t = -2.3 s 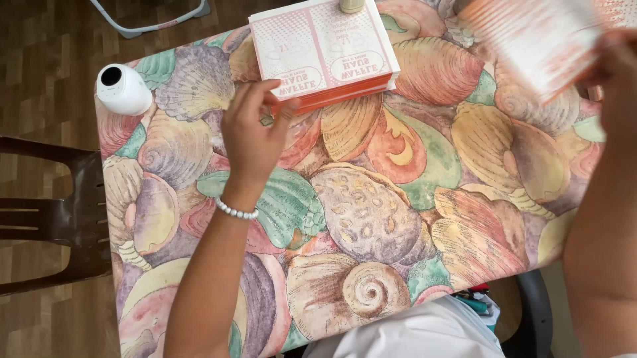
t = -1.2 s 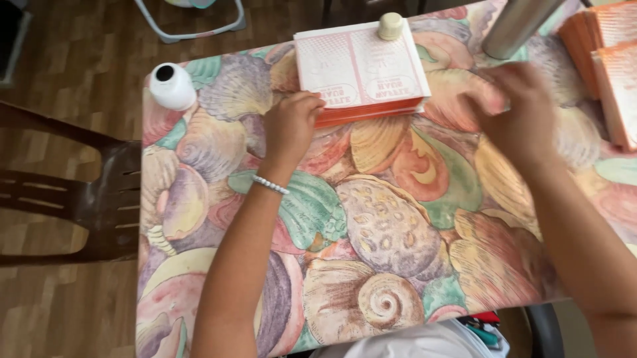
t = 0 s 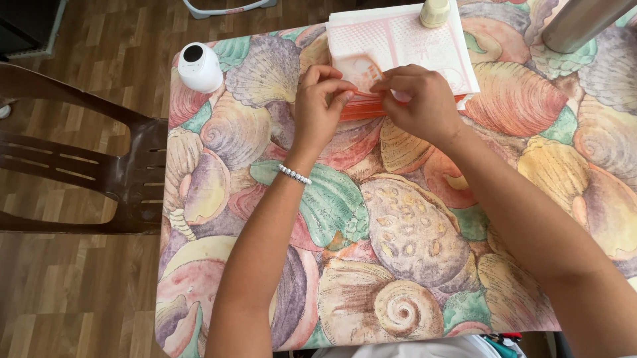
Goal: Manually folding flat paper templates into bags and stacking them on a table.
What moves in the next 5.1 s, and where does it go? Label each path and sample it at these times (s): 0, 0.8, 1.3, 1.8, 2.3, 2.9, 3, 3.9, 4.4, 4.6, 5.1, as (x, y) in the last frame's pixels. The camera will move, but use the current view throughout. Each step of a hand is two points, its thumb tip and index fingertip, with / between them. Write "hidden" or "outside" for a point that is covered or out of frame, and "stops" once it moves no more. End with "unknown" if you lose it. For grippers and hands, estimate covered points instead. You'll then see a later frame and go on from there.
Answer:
small cream bottle: (435, 12) (435, 12) (435, 12) (419, 30) (443, 8) (443, 16) stops
bunch of printed Waffle Haus paper sheets: (400, 55) (405, 55) (402, 54) (382, 80) (373, 87) (416, 78) (424, 85) (418, 98) stops
left hand: (352, 92)/(354, 89) (354, 87)/(352, 84) (352, 96)/(326, 54) (301, 65)/(301, 61) (317, 85)/(309, 67) (348, 80)/(347, 70) (347, 91)/(345, 104) (352, 104)/(356, 98) (345, 107)/(354, 107) (348, 109)/(355, 106) (347, 109)/(352, 119)
right hand: (390, 93)/(374, 92) (380, 82)/(379, 84) (385, 80)/(379, 58) (367, 103)/(363, 84) (446, 7)/outside (459, 86)/(469, 78) (472, 95)/(480, 77) (468, 117)/(486, 91) (466, 118)/(484, 96) (466, 117)/(479, 99) (464, 118)/(476, 107)

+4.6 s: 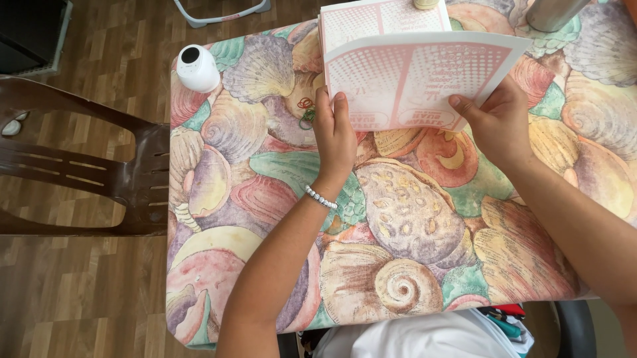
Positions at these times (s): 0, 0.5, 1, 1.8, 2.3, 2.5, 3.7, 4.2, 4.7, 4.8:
bunch of printed Waffle Haus paper sheets: (406, 83) (407, 85) (410, 81) (420, 141) (423, 185) (421, 188) (429, 199) (424, 187) (405, 131) (403, 131)
left hand: (338, 95)/(345, 92) (337, 95)/(343, 105) (343, 101)/(349, 103) (358, 162)/(362, 179) (357, 122)/(357, 125) (365, 143)/(369, 136) (364, 164)/(364, 165) (373, 161)/(363, 145) (338, 136)/(342, 117) (334, 135)/(338, 120)
right hand: (452, 97)/(463, 78) (451, 99)/(462, 87) (451, 104)/(461, 75) (425, 86)/(425, 86) (408, 131)/(413, 138) (404, 137)/(396, 137) (400, 158)/(398, 151) (411, 137)/(408, 135) (460, 130)/(476, 85) (454, 128)/(459, 105)

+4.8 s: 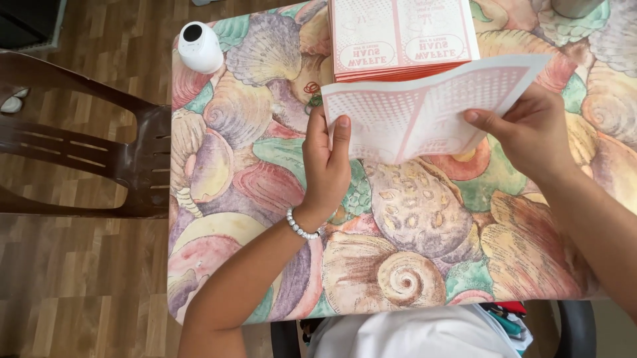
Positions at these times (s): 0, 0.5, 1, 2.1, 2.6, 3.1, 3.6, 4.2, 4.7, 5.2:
bunch of printed Waffle Haus paper sheets: (416, 117) (416, 114) (416, 114) (424, 194) stops
left hand: (344, 120)/(348, 104) (343, 125)/(349, 124) (342, 123)/(348, 129) (347, 147)/(349, 140) (356, 154)/(359, 153) (351, 156)/(364, 149) (360, 156)/(349, 172) (348, 160)/(348, 180) (365, 153)/(354, 169) (376, 166)/(380, 150)
right hand: (470, 117)/(477, 91) (465, 120)/(473, 106) (464, 124)/(507, 57) (397, 143)/(395, 137) (400, 143)/(396, 139) (415, 152)/(394, 147) (412, 157)/(395, 152) (411, 160)/(389, 151) (411, 158)/(381, 151) (416, 156)/(390, 148)

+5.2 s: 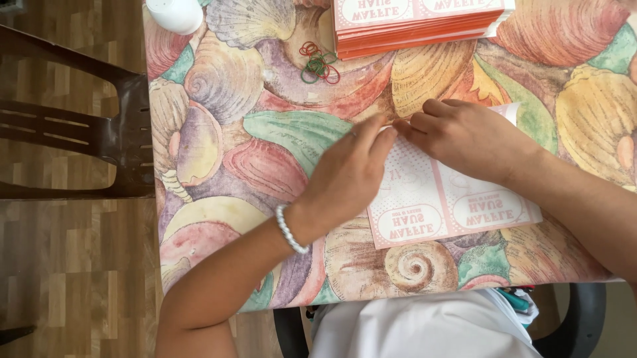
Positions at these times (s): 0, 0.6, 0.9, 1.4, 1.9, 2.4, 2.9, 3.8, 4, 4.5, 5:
left hand: (386, 147)/(392, 127) (382, 154)/(391, 131) (385, 154)/(404, 124) (396, 150)/(404, 127) (385, 150)/(417, 122) (392, 146)/(419, 122) (407, 142)/(418, 130) (387, 148)/(406, 126) (367, 151)/(384, 136) (379, 151)/(394, 127) (451, 150)/(450, 100)
right hand: (431, 132)/(401, 123) (430, 129)/(439, 132) (436, 129)/(435, 131) (440, 130)/(442, 132) (469, 125)/(443, 119) (497, 117)/(487, 118) (505, 118)/(476, 111) (492, 114)/(476, 116) (501, 114)/(487, 114) (498, 115)/(486, 118) (517, 106)/(497, 106)

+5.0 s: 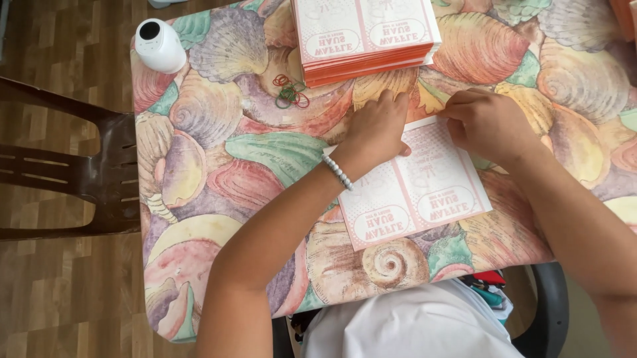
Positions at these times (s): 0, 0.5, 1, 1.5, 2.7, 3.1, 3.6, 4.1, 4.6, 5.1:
bunch of printed Waffle Haus paper sheets: (403, 180) (435, 138) (407, 103) (383, 139) (398, 185) stops
left hand: (408, 157)/(400, 116) (416, 121)/(410, 113) (355, 114)/(352, 93) (364, 138)/(363, 134) (335, 164)/(332, 137) (334, 166)/(330, 131) (336, 166)/(336, 138) (335, 165)/(334, 138) (335, 165)/(331, 134) (336, 163)/(344, 116)
right hand: (454, 117)/(439, 118) (519, 61)/(510, 49) (487, 42)/(488, 21) (329, 67)/(342, 72) (343, 131)/(339, 126) (345, 134)/(342, 134) (360, 137)/(365, 141) (360, 137)/(369, 145) (357, 135)/(360, 141) (362, 136)/(360, 142)

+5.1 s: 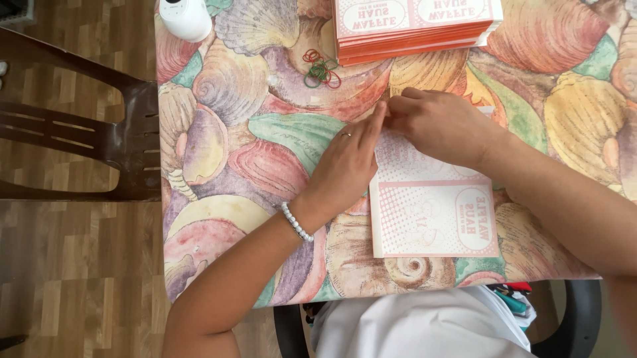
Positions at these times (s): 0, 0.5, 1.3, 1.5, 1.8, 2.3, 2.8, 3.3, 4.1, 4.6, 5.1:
bunch of printed Waffle Haus paper sheets: (433, 184) (434, 186) (437, 183) (438, 183) (436, 183) (437, 183) (434, 185) (433, 183) (433, 181) (472, 96) (466, 131)
left hand: (369, 151)/(385, 100) (373, 145)/(394, 117) (381, 133)/(406, 114) (382, 134)/(407, 115) (383, 137)/(410, 116) (401, 135)/(425, 114) (401, 138)/(425, 118) (401, 141)/(420, 118) (389, 124)/(383, 120) (400, 108)/(400, 86) (391, 102)/(399, 95)
right hand: (401, 123)/(397, 129) (475, 126)/(445, 122) (470, 127)/(434, 116) (471, 129)/(436, 118) (479, 130)/(448, 119) (475, 125)/(442, 118) (490, 131)/(466, 126) (457, 118)/(436, 119) (467, 112)/(468, 89) (493, 89)/(498, 67) (504, 115)/(496, 101)

